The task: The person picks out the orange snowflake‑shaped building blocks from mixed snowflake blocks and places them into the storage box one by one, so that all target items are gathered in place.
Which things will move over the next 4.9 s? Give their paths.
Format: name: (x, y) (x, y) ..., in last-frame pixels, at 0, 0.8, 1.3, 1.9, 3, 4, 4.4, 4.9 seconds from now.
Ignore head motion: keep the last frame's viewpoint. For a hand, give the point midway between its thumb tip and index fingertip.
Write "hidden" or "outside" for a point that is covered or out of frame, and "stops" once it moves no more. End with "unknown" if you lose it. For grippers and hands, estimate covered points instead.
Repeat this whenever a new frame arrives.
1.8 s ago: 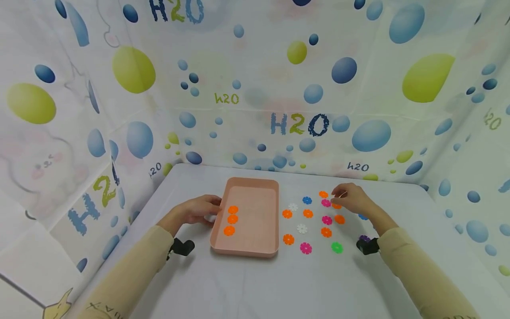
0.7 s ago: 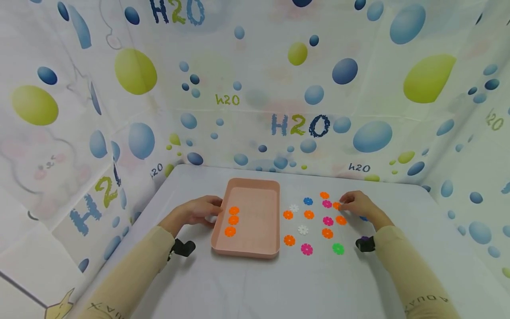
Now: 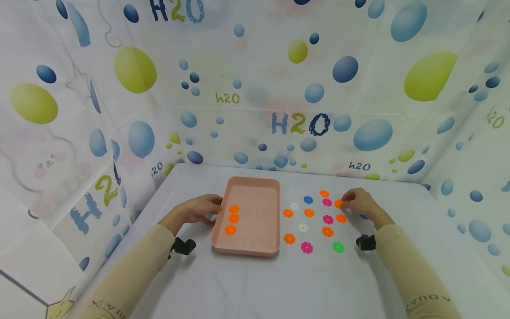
orange snowflake block: (339, 204) (337, 201) (326, 196) (305, 194) (261, 215) (246, 230) stops
right hand: (335, 204) (334, 199) (322, 194) (301, 193) (257, 213) (240, 228) stops

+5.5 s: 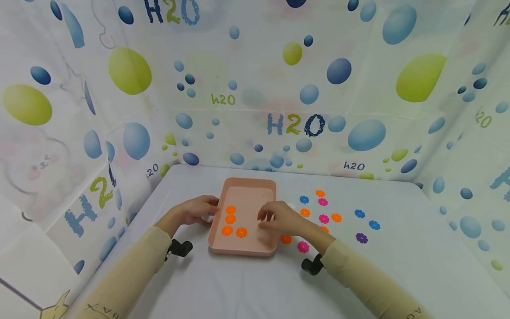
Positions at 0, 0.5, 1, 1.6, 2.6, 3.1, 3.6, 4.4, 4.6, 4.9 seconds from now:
orange snowflake block: (336, 218) (336, 218) (336, 218) (336, 218) (336, 217) (337, 217) (337, 217) (308, 208) (302, 207) (291, 208)
right hand: (252, 223) (287, 219) (317, 210) (329, 215) (332, 218) (332, 217) (333, 216) (305, 207) (298, 206) (287, 207)

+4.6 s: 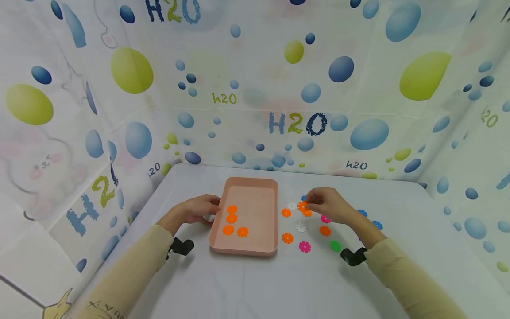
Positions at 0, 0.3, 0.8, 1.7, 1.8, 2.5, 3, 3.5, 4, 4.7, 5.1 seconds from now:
orange snowflake block: (303, 206) (292, 208) (272, 210) (247, 215) (245, 217) stops
right hand: (300, 206) (288, 207) (268, 210) (243, 214) (241, 215) (239, 217) (241, 215) (253, 213) (284, 203) (318, 187) (319, 191)

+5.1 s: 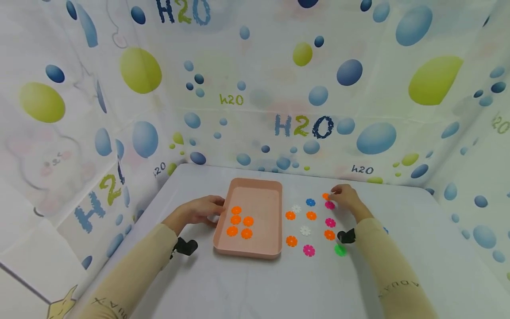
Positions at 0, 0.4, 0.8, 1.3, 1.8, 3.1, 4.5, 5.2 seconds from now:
orange snowflake block: (327, 197) (326, 197) (327, 195) (326, 193) (313, 194) (252, 202) (249, 210) (248, 210)
right hand: (324, 194) (322, 196) (323, 195) (322, 191) (309, 193) (247, 201) (245, 205) (269, 205)

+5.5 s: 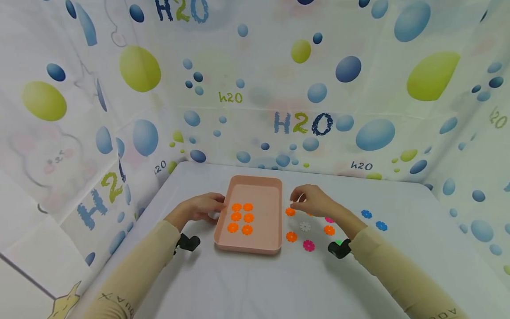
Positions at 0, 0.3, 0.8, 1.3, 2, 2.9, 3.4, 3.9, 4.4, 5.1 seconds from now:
orange snowflake block: (329, 230) (329, 230) (329, 230) (328, 230) (328, 229) (313, 217) (279, 207) (263, 207) stops
right hand: (285, 204) (304, 213) (322, 229) (323, 230) (322, 231) (306, 216) (273, 206) (257, 205) (251, 207) (252, 208)

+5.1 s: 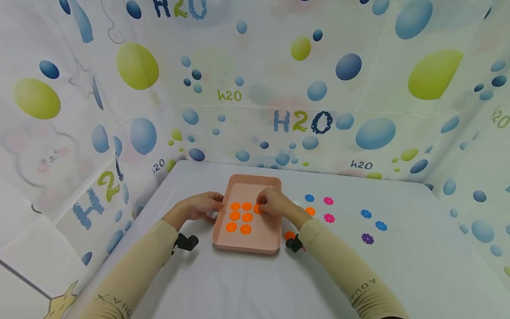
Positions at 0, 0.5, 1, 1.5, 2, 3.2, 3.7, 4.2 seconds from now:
orange snowflake block: (310, 211) (310, 211) (310, 211) (310, 211) (310, 211) (310, 210) (309, 211) (287, 209)
right hand: (251, 207) (252, 208) (257, 205) (283, 202) (303, 205) (305, 209) (304, 208) (283, 208)

